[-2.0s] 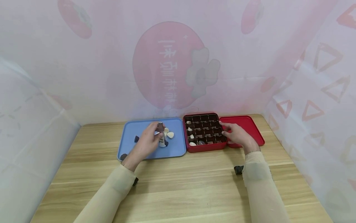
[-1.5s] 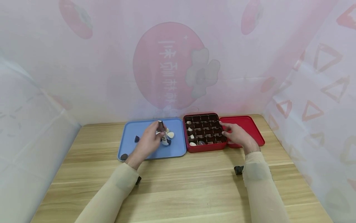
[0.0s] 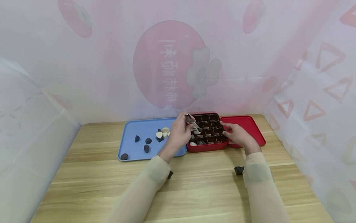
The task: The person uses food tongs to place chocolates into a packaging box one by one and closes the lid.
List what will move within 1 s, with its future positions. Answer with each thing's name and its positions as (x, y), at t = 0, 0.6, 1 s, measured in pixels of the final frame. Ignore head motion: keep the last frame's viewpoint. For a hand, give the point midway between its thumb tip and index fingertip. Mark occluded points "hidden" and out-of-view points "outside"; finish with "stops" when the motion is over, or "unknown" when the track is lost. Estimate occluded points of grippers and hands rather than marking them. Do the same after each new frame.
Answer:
small metal food tongs: hidden (195, 125) (185, 125)

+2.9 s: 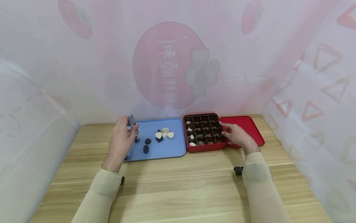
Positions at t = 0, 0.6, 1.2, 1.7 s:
small metal food tongs: hidden (133, 127) (143, 121) (161, 119)
dark cone-shaped chocolate: (137, 139) (137, 139) (147, 132) hidden

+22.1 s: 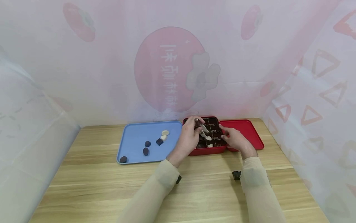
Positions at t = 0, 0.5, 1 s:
small metal food tongs: (202, 128) (191, 126) (178, 121)
left hand: (198, 124) (189, 123) (177, 119)

